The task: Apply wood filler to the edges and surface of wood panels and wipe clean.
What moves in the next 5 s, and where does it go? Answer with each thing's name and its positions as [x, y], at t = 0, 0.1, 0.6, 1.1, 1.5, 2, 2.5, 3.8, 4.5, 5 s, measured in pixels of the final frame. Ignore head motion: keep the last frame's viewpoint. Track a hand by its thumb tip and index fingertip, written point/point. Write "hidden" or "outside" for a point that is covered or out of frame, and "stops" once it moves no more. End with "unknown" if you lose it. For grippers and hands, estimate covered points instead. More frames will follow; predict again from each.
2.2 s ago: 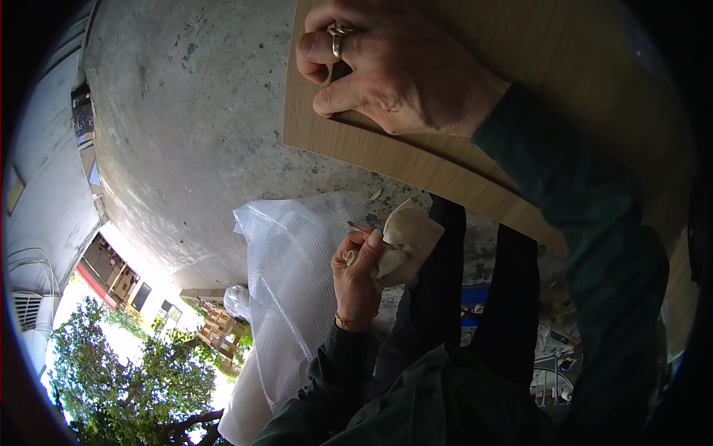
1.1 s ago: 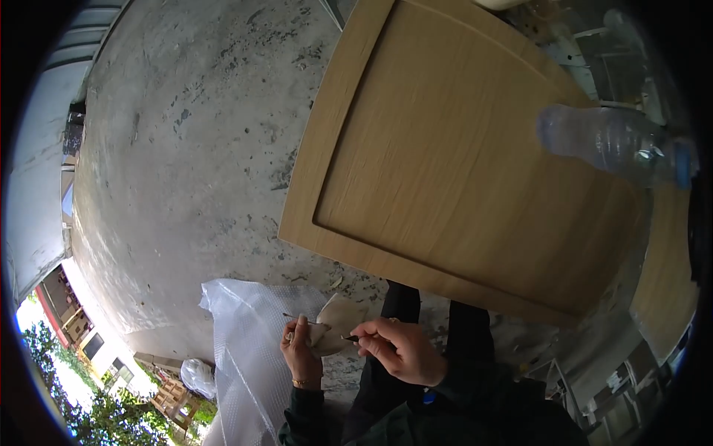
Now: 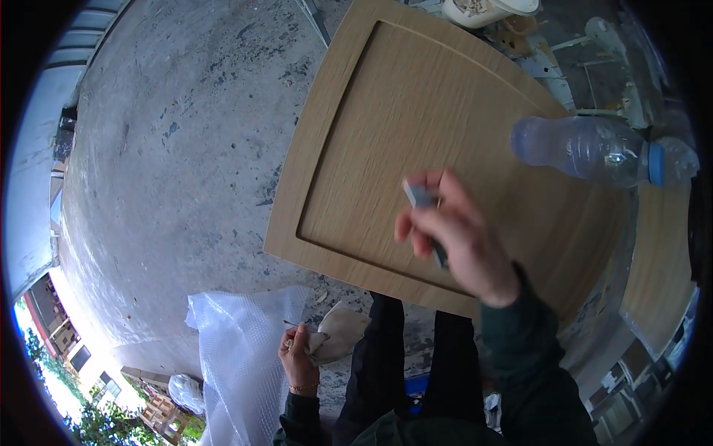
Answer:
off-white wiping cloth: [338, 332] [342, 330] [337, 331] [336, 328] [336, 324] [339, 322] [342, 319] [344, 318] [339, 322] [356, 317]
flat metal scraper blade: [428, 221] [447, 142] [419, 26] [405, 21] [407, 21] [401, 21] [396, 22] [406, 21] [394, 47] [457, 151]
left hand: [303, 326]/[308, 331] [304, 326]/[309, 331] [301, 328]/[307, 334] [302, 323]/[308, 330] [300, 320]/[305, 327] [302, 317]/[308, 324] [306, 315]/[311, 321] [309, 313]/[314, 319] [306, 317]/[311, 323] [320, 329]/[321, 326]
right hand: [422, 201]/[418, 190] [437, 117]/[425, 113] [416, 26]/[417, 17] [415, 20]/[414, 13] [415, 22]/[413, 14] [412, 21]/[410, 15] [400, 19]/[396, 12] [412, 26]/[415, 22] [388, 48]/[395, 47] [231, 325]/[229, 314]

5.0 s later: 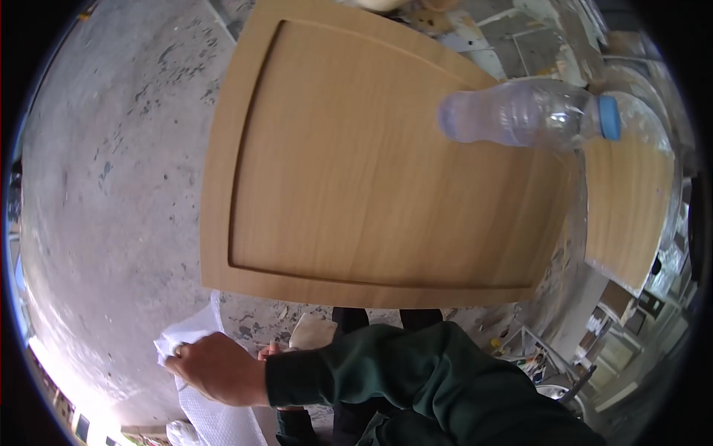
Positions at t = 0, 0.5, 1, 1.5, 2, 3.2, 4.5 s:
off-white wiping cloth: [311, 333] [319, 350] [372, 345] [392, 346] [398, 346] [392, 352] [337, 367]
clear plastic bottle with blue cap: [526, 115] [526, 115] [526, 115] [509, 101] [529, 23] [551, 69] [351, 199]
flat metal scraper blade: [359, 159] [437, 300] [500, 223] [553, 130] [614, 49] hidden hidden
left hand: [278, 353]/[279, 350] [282, 345]/[289, 352] [336, 345]/[342, 352] [357, 354]/[363, 357] [361, 360]/[368, 363] [366, 359]/[370, 359] [321, 377]/[325, 378]
right hand: [189, 373]/[184, 362] [406, 293]/[423, 289] [555, 140]/[595, 107] [554, 117]/[568, 91] [587, 20]/[582, 6] [646, 109]/[646, 80] [354, 209]/[362, 197]

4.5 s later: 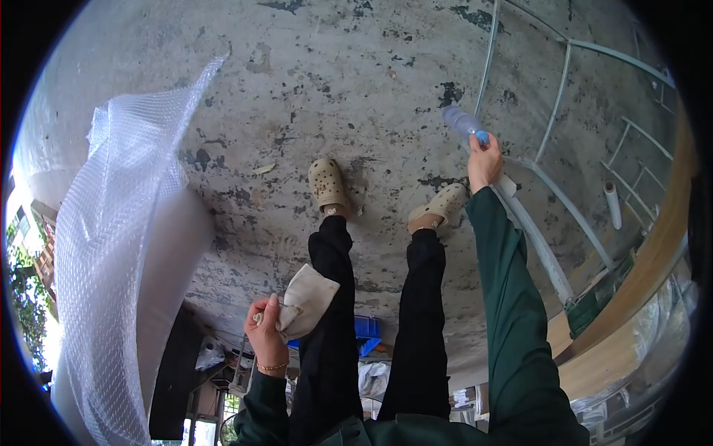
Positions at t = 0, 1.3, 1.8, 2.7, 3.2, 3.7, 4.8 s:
wooden cabinet door panel: [635, 284] [635, 284] [635, 284] [635, 284] [635, 284] [574, 181] hidden
off-white wiping cloth: [303, 302] [297, 392] outside hidden outside hidden hidden
left hand: [271, 300]/[275, 305] [227, 394]/[237, 396] outside unknown

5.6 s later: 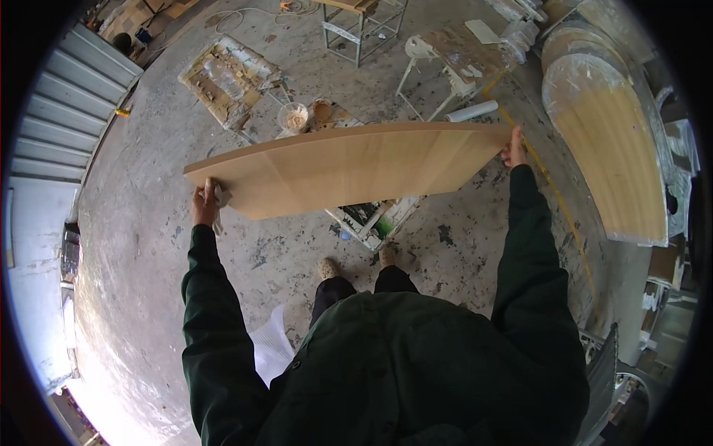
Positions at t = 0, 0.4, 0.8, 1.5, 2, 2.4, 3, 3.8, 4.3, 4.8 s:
wooden cabinet door panel: [356, 167] [352, 174] [369, 214] [373, 224] [366, 211] [367, 204] [361, 201] [365, 211] [367, 213] [372, 202]
off-white wiping cloth: [219, 203] [226, 223] [270, 274] [291, 295] [281, 275] [300, 263] [415, 218] [366, 312] [427, 141] [297, 187]
left hand: [210, 179]/[213, 182] [210, 198]/[209, 199] [261, 249]/[259, 255] [279, 279]/[276, 279] [273, 257]/[272, 273] [286, 254]/[289, 264] [359, 265]/[360, 267] [311, 298]/[325, 304] [297, 291]/[308, 291] [297, 279]/[308, 278]
right hand: [513, 129]/[504, 140] [494, 125]/[491, 124] [445, 114]/[450, 122] [403, 112]/[418, 119] [396, 106]/[414, 112] [406, 108]/[420, 104] [417, 199]/[410, 189] [380, 312]/[367, 309] [413, 145]/[422, 136] [296, 202]/[291, 188]

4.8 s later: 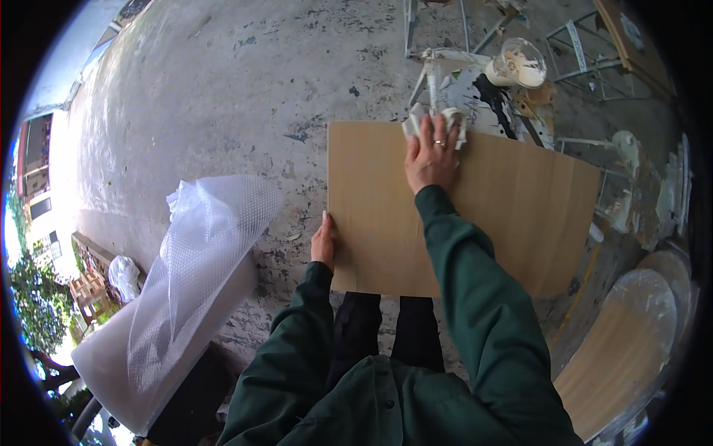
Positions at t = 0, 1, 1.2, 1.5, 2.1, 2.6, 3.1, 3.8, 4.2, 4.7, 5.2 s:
off-white wiping cloth: [435, 126] [340, 151] [338, 118] [352, 243] [356, 129] [529, 167] [558, 180] [559, 281] [515, 301] [555, 297] [568, 217]
left hand: [324, 212]/[335, 216] [331, 217]/[357, 218] [320, 216]/[360, 215] [304, 216]/[348, 210] [319, 218]/[348, 219] [449, 201]/[444, 172] [499, 173]/[496, 144] [492, 168]/[488, 139] [492, 166]/[487, 136] [497, 170]/[494, 141] [498, 173]/[492, 144]
right hand: [415, 138]/[426, 119] [339, 173]/[331, 154] [332, 135]/[328, 117] [351, 268]/[336, 254] [351, 150]/[351, 130] [516, 173]/[531, 161] [545, 181]/[561, 173] [554, 281]/[556, 285] [514, 297]/[509, 302] [556, 297]/[547, 297] [562, 226]/[567, 226]

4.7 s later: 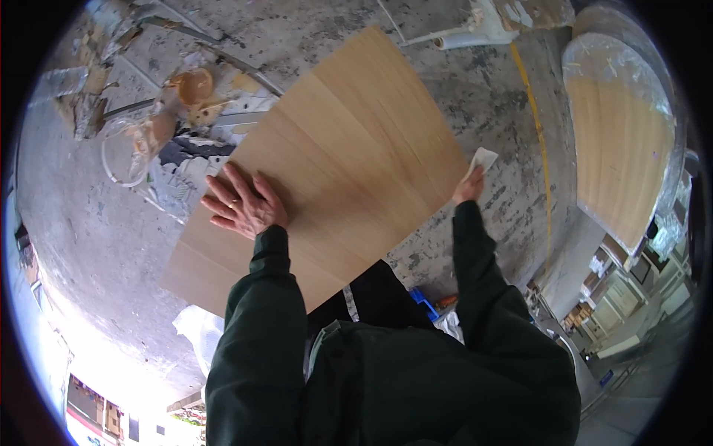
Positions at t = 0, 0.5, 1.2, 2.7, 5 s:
off-white wiping cloth: [481, 163] [375, 131] [238, 207] [243, 201] [235, 210]
thin wooden applicator stick: [211, 109] [211, 109] [224, 103] hidden [270, 115]
left hand: [261, 174]/[230, 162] [264, 176]/[233, 164] [258, 195]/[225, 181] [268, 174]/[233, 172] [260, 192]/[230, 184]
right hand: [480, 166]/[473, 166] [372, 155]/[386, 139] [240, 102]/[240, 92] [233, 47]/[226, 45] [291, 116]/[290, 112]

